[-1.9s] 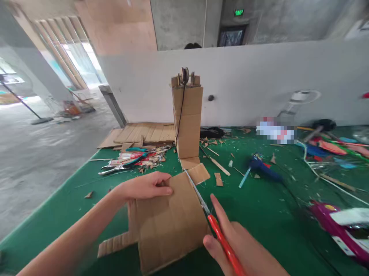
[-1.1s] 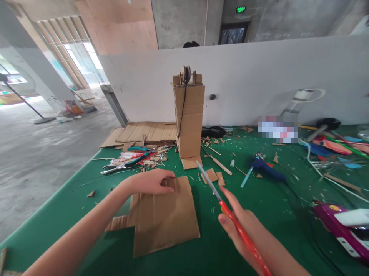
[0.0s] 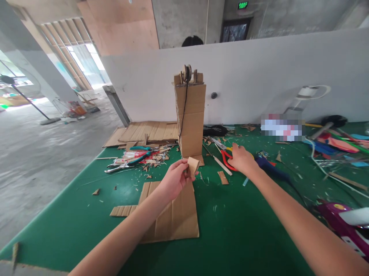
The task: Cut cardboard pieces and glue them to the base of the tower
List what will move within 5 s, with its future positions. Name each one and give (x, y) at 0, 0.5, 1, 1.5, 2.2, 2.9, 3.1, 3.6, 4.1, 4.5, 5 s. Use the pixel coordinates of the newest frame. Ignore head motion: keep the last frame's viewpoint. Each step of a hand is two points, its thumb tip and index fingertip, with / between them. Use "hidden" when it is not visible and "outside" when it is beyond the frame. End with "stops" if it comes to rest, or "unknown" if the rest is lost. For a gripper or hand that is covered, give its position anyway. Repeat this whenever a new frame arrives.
red and yellow scissors: (227, 154) (227, 169) (218, 179) (218, 181) (216, 180) (216, 182) (217, 183) (224, 180) (219, 182) (216, 184) (214, 185)
small rectangular cardboard piece: (193, 166) (186, 155) (186, 156) (186, 154) (185, 155) (184, 157) (185, 158) (187, 160) (182, 156) stops
left hand: (191, 163)/(191, 162) (190, 158)/(183, 159) (190, 159)/(183, 161) (189, 158)/(182, 162) (189, 158)/(185, 163) (190, 161)/(184, 167) (191, 161)/(185, 167) (192, 163)/(189, 163) (186, 155)/(184, 158) (185, 153)/(183, 157) (187, 155)/(184, 162)
right hand: (231, 157)/(233, 147) (224, 178)/(222, 158) (217, 190)/(212, 167) (217, 192)/(211, 169) (214, 190)/(209, 169) (214, 190)/(212, 175) (214, 190)/(215, 174) (217, 185)/(216, 174) (217, 197)/(210, 172) (215, 201)/(206, 175) (212, 197)/(204, 179)

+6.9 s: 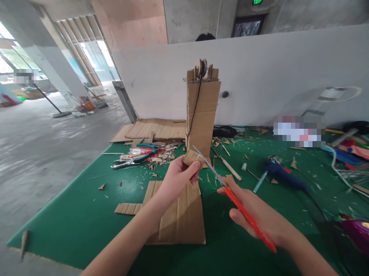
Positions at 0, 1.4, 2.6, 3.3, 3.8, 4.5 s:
right hand: (225, 209)/(219, 178) (228, 213)/(219, 178) (220, 204)/(217, 189) (223, 197)/(221, 183) (230, 209)/(221, 178) (224, 210)/(217, 181)

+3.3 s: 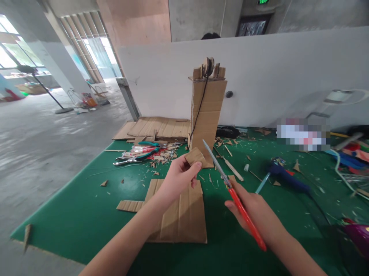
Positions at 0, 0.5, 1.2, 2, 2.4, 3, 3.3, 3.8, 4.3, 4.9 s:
red and yellow scissors: (232, 192) (234, 191) (232, 195) (230, 195) (230, 192) (229, 195) (228, 195) (232, 190) (247, 154) (239, 150)
small rectangular cardboard piece: (195, 157) (195, 155) (195, 160) (196, 161) (194, 160) (194, 161) (195, 162) (195, 161) (196, 197) (193, 180)
left hand: (204, 161)/(199, 168) (199, 160)/(197, 163) (204, 162)/(196, 169) (204, 163)/(197, 169) (202, 162)/(194, 169) (203, 163)/(195, 169) (205, 164)/(195, 171) (204, 163)/(196, 169) (194, 201)/(202, 190) (190, 183)/(192, 175)
right hand: (226, 197)/(224, 183) (233, 209)/(225, 179) (227, 211)/(220, 181) (222, 204)/(219, 191) (224, 199)/(222, 187) (224, 213)/(217, 183) (224, 210)/(217, 188) (225, 198)/(225, 185) (245, 156)/(254, 146) (241, 151)/(240, 149)

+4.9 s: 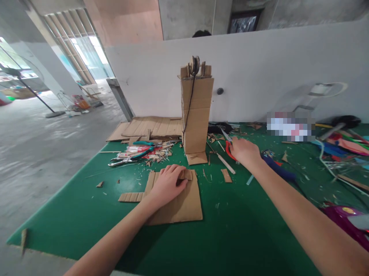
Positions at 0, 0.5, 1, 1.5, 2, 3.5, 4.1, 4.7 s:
small rectangular cardboard piece: (187, 176) (192, 176) (194, 175) (193, 175) stops
white marking pen: (226, 163) (226, 163) (219, 155) (210, 163) (208, 165) (207, 169) (208, 171) (206, 176)
left hand: (184, 179)/(186, 171) (188, 179)/(192, 174) (191, 178)/(194, 174) (190, 179)/(193, 174) (188, 179)/(194, 180) stops
right hand: (232, 145)/(232, 144) (226, 163)/(222, 160) (224, 160)/(221, 147) (214, 166)/(207, 167) (211, 168)/(204, 168) (204, 172)/(201, 175) (205, 176)/(204, 180) (204, 183)/(200, 186)

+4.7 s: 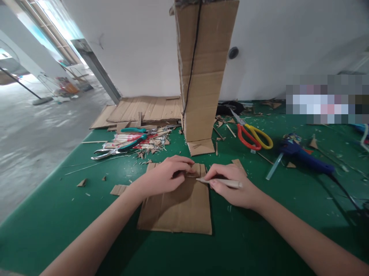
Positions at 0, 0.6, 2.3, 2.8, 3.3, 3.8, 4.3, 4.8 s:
white marking pen: (221, 182) (202, 188) (172, 144) (165, 151) (165, 150) (180, 144) (178, 154) (178, 150)
left hand: (182, 174)/(195, 178) (181, 171)/(195, 177) (176, 177)/(181, 184) (177, 173)/(179, 183) (176, 176)/(177, 186) (198, 193)/(191, 183) (194, 195)/(194, 174) (194, 196)/(193, 174)
right hand: (212, 182)/(207, 186) (194, 190)/(191, 187) (167, 160)/(175, 161) (178, 167)/(172, 168) (175, 168)/(174, 166) (174, 152)/(178, 155) (174, 163)/(177, 166) (176, 158)/(180, 162)

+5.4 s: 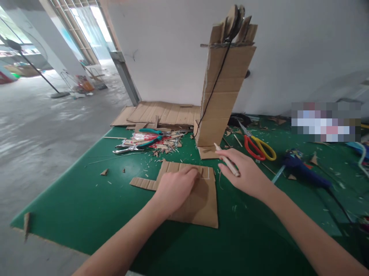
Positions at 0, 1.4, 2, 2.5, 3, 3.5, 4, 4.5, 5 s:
red and yellow scissors: (255, 145) (255, 145) (255, 145) (255, 145) (255, 145) (254, 143) (265, 164) (249, 180) (266, 175)
large cardboard sheet with tab: (188, 195) (194, 208) (204, 160) (232, 149) (210, 143) (208, 134) (174, 111) (178, 105) (240, 78)
small rectangular cardboard piece: (196, 172) hidden hidden hidden hidden hidden (175, 156) stops
white marking pen: (227, 160) (238, 177) hidden hidden (240, 180) stops
left hand: (193, 176)/(194, 175) (205, 168)/(202, 168) (186, 183)/(181, 163) (192, 144)/(188, 132) (189, 146)/(187, 138) (186, 146)/(181, 132) (160, 128)/(156, 120) (157, 127)/(150, 117) (200, 102)/(194, 94)
right hand: (220, 165)/(214, 155) (232, 197)/(221, 190) (267, 204)/(228, 190) (259, 170)/(244, 170) (260, 144)/(265, 141) (259, 149)/(262, 136) (261, 176)/(265, 173) (247, 196)/(246, 177) (267, 190)/(251, 173)

